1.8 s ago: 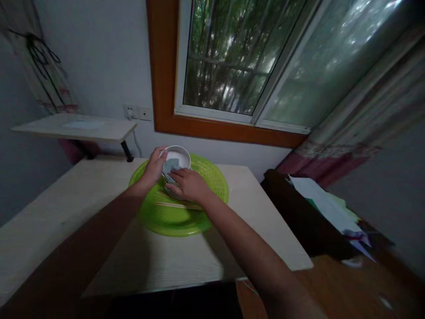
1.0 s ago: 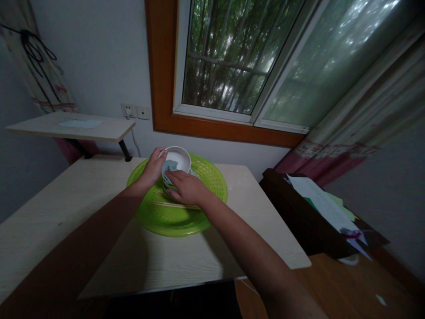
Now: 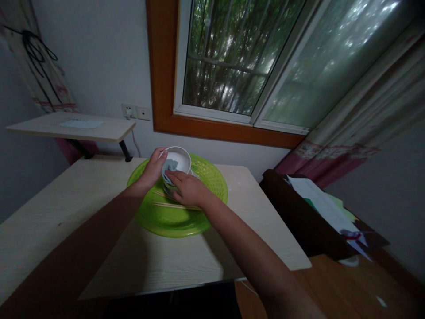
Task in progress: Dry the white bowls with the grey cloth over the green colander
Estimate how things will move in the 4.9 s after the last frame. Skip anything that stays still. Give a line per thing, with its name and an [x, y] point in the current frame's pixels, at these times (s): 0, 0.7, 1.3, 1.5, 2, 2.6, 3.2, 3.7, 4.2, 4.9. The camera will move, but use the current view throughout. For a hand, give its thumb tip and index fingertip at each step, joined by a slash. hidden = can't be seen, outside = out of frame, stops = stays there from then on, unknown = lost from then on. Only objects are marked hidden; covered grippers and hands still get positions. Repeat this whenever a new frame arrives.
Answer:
grey cloth: [169, 169] [176, 163] [170, 168] [173, 166] [176, 165] [171, 167] [175, 167] stops
right hand: [173, 192]/[166, 173] [176, 181]/[178, 168] [169, 191]/[166, 172] [178, 181]/[175, 173] [183, 174]/[180, 174] [171, 192]/[168, 173] [174, 185]/[173, 172] [176, 187]/[169, 174] [175, 188]/[170, 172] [176, 183]/[171, 178]

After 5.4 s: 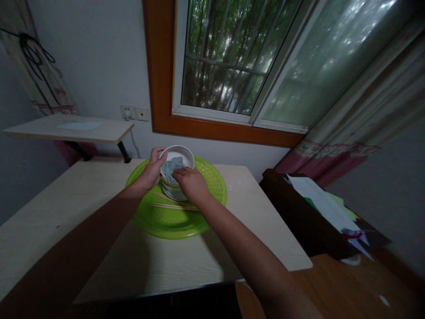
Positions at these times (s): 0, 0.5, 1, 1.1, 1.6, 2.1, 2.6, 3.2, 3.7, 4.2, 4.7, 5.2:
left hand: [168, 154]/[164, 151] [168, 158]/[165, 155] [165, 158]/[167, 153] [165, 158]/[167, 153] [166, 156]/[169, 150] [165, 155]/[169, 150] [165, 155]/[169, 151] [168, 156]/[173, 154] stops
right hand: [177, 180]/[173, 176] [182, 174]/[180, 174] [180, 180]/[179, 180] [176, 185]/[172, 181] [167, 189]/[170, 176] [173, 185]/[175, 175] [165, 193]/[166, 177] [162, 198]/[164, 173] [170, 185]/[178, 170] [168, 192]/[165, 174] [172, 184]/[179, 176] [171, 188]/[166, 174]

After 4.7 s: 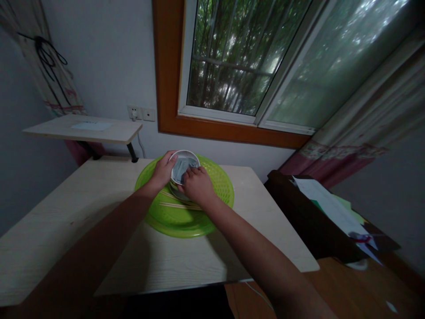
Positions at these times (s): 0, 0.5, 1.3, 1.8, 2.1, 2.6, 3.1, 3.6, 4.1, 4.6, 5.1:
grey cloth: [185, 167] [179, 169] [178, 171] [185, 168] [180, 170] [177, 172] [181, 170] [179, 170] [176, 172] [176, 172] [180, 169]
right hand: [179, 184]/[186, 177] [178, 188]/[173, 174] [180, 185]/[176, 179] [181, 185]/[184, 169] [183, 183]/[183, 183] [177, 188]/[177, 180] [184, 182]/[184, 180] [185, 183]/[183, 180] [175, 187]/[176, 180] [177, 192]/[174, 177] [177, 185]/[181, 176]

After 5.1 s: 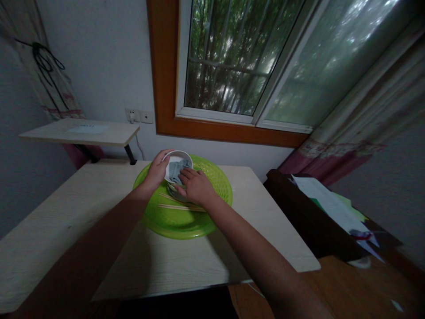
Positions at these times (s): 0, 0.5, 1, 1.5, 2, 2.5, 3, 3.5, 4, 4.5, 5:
right hand: [175, 187]/[179, 177] [172, 195]/[168, 179] [179, 186]/[181, 177] [176, 199]/[169, 179] [185, 181]/[181, 174] [174, 198]/[169, 177] [183, 184]/[182, 183] [185, 180]/[186, 181] [181, 190]/[174, 178] [174, 187]/[175, 180] [173, 191]/[173, 177]

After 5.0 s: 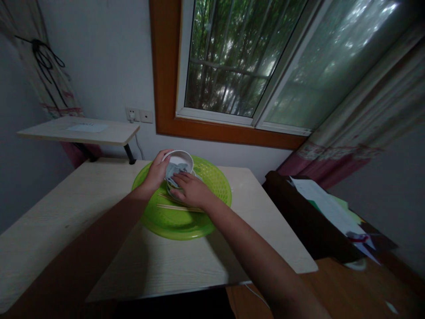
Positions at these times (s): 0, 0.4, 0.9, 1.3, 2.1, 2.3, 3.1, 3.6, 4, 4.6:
right hand: [172, 191]/[172, 177] [173, 188]/[171, 180] [174, 190]/[174, 178] [174, 189]/[170, 180] [174, 196]/[168, 180] [179, 186]/[177, 176] [178, 192]/[170, 180] [174, 189]/[178, 174] [171, 198]/[168, 181] [181, 183]/[179, 176]

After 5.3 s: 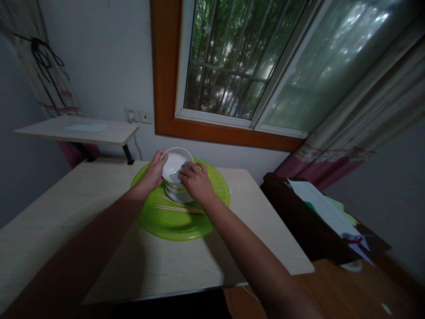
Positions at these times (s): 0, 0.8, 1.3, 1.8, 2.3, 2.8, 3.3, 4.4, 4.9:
grey cloth: [186, 168] [182, 170] [171, 178] [169, 183] [182, 172] [181, 173] [176, 175] [179, 172] [170, 179]
right hand: [181, 180]/[179, 178] [181, 181]/[179, 179] [176, 187]/[173, 178] [173, 192]/[170, 177] [182, 180]/[181, 180] [182, 182]/[180, 180] [177, 187]/[176, 175] [183, 183]/[179, 171] [173, 193]/[169, 176]

